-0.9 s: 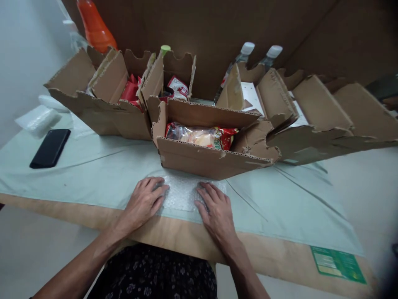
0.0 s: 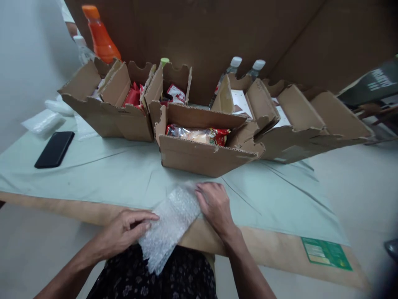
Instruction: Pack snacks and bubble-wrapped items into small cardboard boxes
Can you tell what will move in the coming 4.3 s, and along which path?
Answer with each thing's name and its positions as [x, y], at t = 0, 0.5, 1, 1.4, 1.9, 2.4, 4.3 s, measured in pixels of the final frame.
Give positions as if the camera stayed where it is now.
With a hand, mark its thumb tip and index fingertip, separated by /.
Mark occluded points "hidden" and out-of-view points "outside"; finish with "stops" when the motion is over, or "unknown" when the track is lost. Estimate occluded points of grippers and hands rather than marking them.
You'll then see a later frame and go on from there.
clear bubble wrap sheet: [170, 224] [175, 208] [181, 206] [182, 200] [183, 203] [181, 201] [225, 153]
left hand: [150, 223]/[158, 218] [148, 233]/[158, 226] [163, 211]/[164, 215] [163, 207]/[165, 194] [165, 212]/[172, 207] [167, 218]/[178, 209] [174, 199]/[180, 196]
right hand: [199, 189]/[196, 185] [173, 252]/[171, 227] [202, 246]/[202, 230] [179, 230]/[175, 219] [196, 228]/[191, 218] [189, 217]/[182, 209] [233, 149]/[234, 151]

